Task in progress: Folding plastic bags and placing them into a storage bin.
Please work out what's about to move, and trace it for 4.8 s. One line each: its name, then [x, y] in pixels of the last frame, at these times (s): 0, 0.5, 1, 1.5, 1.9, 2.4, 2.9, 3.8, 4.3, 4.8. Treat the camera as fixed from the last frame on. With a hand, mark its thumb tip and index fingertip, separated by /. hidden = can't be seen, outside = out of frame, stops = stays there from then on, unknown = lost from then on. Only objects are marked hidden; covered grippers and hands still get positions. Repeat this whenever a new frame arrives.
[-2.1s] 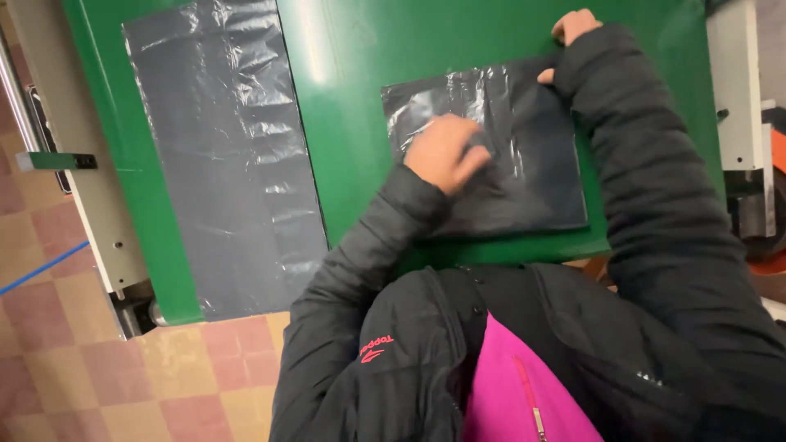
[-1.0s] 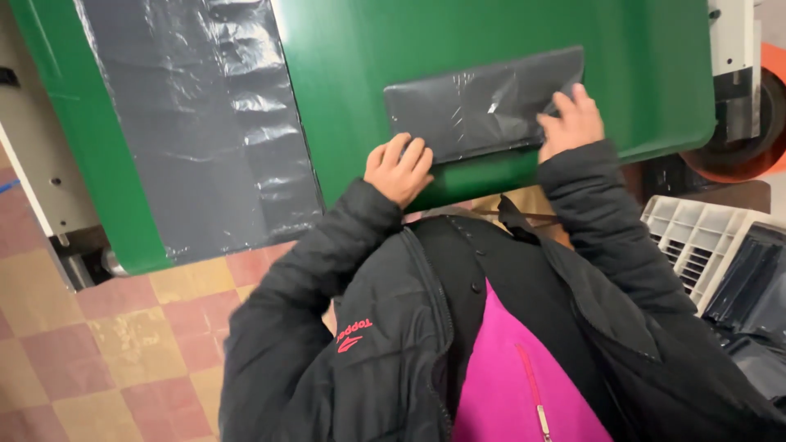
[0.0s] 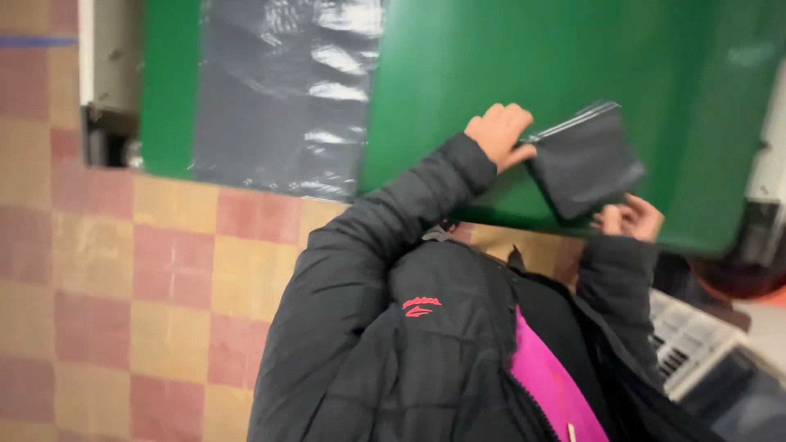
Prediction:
dark gray plastic bag: [586, 160] [616, 191] [616, 191] [616, 191] [616, 191] [616, 191] [616, 191] [616, 191] hidden hidden
dark gray plastic bag: [285, 86] [380, 76] [440, 114] [446, 81] [450, 104] [426, 101] [426, 93] [434, 128] [552, 144] [506, 134]
left hand: [528, 152]/[520, 123] [338, 196]/[343, 175] [321, 145]/[324, 137] outside [424, 23]/[419, 0] [300, 12]/[355, 32] [341, 116]/[344, 109] [425, 97]/[415, 75] [579, 109]/[566, 94] [561, 123]/[555, 99]
right hand: [597, 203]/[608, 190] [378, 213]/[372, 175] [478, 193]/[477, 180] [504, 7]/outside [493, 33]/[509, 11] [448, 130]/[442, 116] [397, 143]/[390, 106] [447, 142]/[439, 132] [610, 155]/[652, 153] [572, 152]/[609, 146]

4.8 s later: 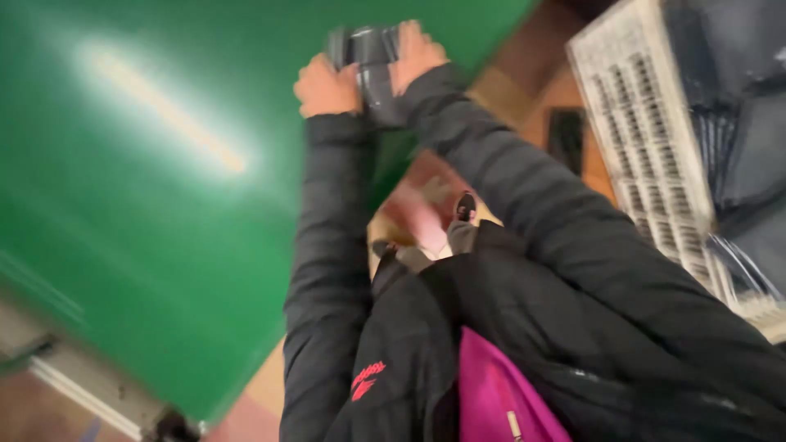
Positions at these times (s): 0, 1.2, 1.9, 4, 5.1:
dark gray plastic bag: hidden hidden outside [384, 18] [434, 19]
left hand: [356, 65]/[328, 58] [405, 135]/[403, 119] [433, 195]/[421, 180] [321, 45]/[361, 26] [415, 65]/[418, 70]
right hand: [397, 62]/[415, 16] outside [521, 50]/[514, 48] outside [442, 108]/[422, 112]

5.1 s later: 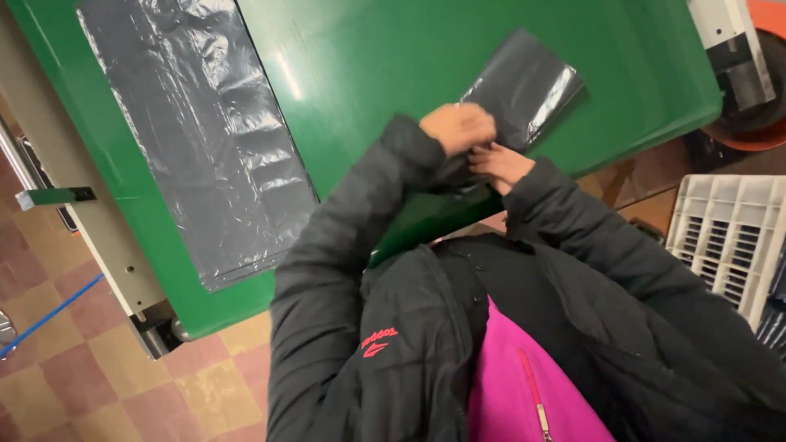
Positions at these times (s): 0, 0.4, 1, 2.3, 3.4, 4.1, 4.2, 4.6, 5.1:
dark gray plastic bag: [516, 101] [514, 117] [520, 123] [520, 123] [520, 123] [520, 123] [520, 123] [520, 123] hidden
dark gray plastic bag: [196, 133] [196, 133] [220, 217] [301, 147] [258, 211] [339, 168] [343, 168] [456, 127] [523, 92]
left hand: [484, 131]/[483, 135] [482, 104]/[464, 99] [335, 282]/[297, 247] [242, 116]/[232, 114] [276, 253]/[244, 233] [319, 150]/[309, 145] [325, 151]/[302, 142] [421, 105]/[404, 99] [496, 77]/[476, 53]
right hand: [488, 173]/[470, 169] [546, 133]/[535, 131] [372, 223]/[368, 193] [330, 62]/[329, 34] [357, 198]/[345, 191] [377, 178]/[368, 166] [373, 174]/[370, 168] [486, 115]/[528, 90] [535, 91]/[562, 73]

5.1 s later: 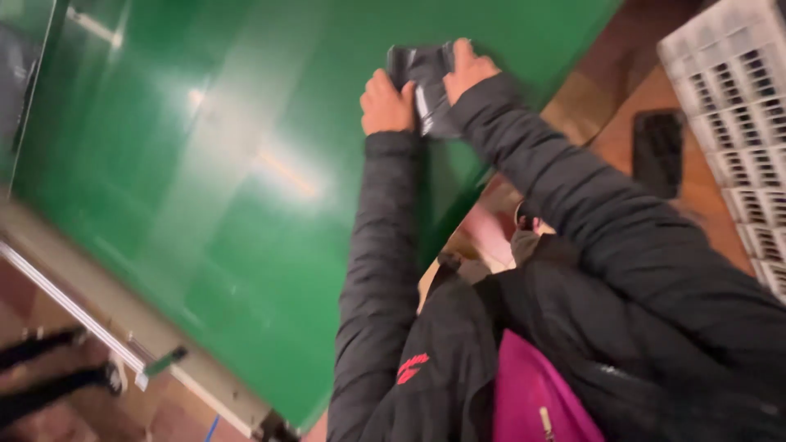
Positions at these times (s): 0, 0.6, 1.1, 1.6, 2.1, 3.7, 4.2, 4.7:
dark gray plastic bag: [429, 88] [564, 70] outside hidden hidden hidden hidden hidden
dark gray plastic bag: hidden hidden hidden hidden hidden [408, 87] [411, 82] [398, 71]
left hand: [410, 87]/[382, 80] [541, 68]/[543, 38] [554, 119]/[553, 90] [502, 152]/[491, 135] [492, 178]/[469, 161] [342, 116]/[344, 110] [325, 103]/[318, 108] [334, 107]/[377, 79]
right hand: [447, 78]/[461, 50] [582, 40]/[583, 10] [737, 4]/outside outside outside [461, 1]/outside unknown

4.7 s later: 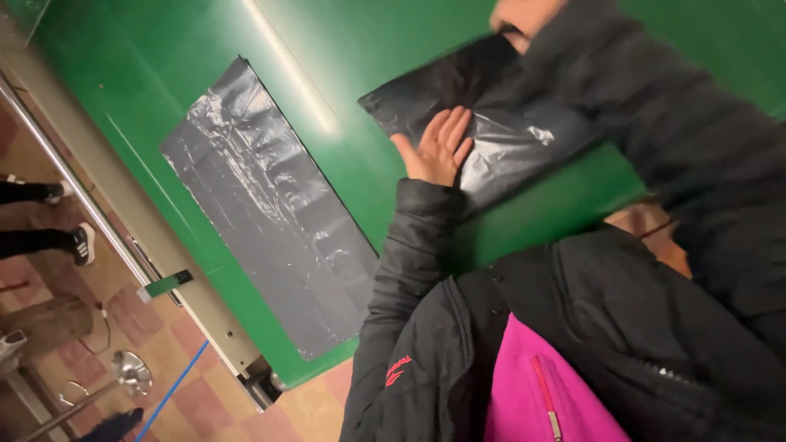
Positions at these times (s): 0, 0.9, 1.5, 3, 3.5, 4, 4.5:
dark gray plastic bag: [491, 123] [512, 114] [510, 143] [537, 137] stops
dark gray plastic bag: [270, 206] [270, 206] [270, 206] [344, 181] [343, 185] [354, 191] [342, 188]
left hand: [399, 129]/[454, 109] [503, 186]/[491, 179] [470, 150]/[445, 145] [247, 178]/[245, 179] [291, 187]/[295, 172] [258, 225]/[290, 200] [335, 204]/[342, 184]
right hand: [523, 45]/[517, 27] [503, 181]/[486, 169] [549, 144]/[545, 134] [323, 122]/[329, 108] [328, 127]/[324, 112] [369, 192]/[359, 193] [326, 139]/[322, 135]

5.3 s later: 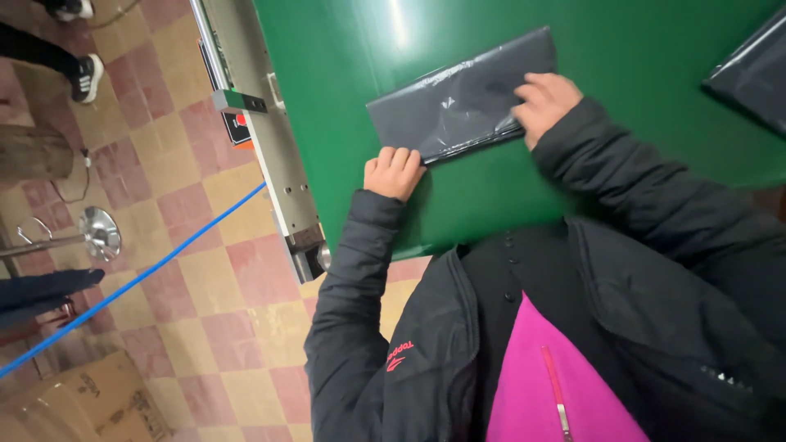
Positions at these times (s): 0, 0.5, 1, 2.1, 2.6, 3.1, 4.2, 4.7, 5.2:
dark gray plastic bag: [463, 101] [505, 99] [578, 84] outside hidden hidden hidden hidden hidden
dark gray plastic bag: hidden hidden hidden hidden hidden outside [755, 56] [635, 51] [613, 68]
left hand: [421, 169]/[414, 149] [468, 97]/[471, 107] [552, 88]/[539, 78] outside outside [649, 176]/[652, 147] [699, 189]/[711, 177] [542, 15]/[532, 2] [520, 12]/[501, 17]
right hand: [524, 124]/[513, 110] [528, 136]/[518, 122] [605, 85]/[648, 53] outside unknown

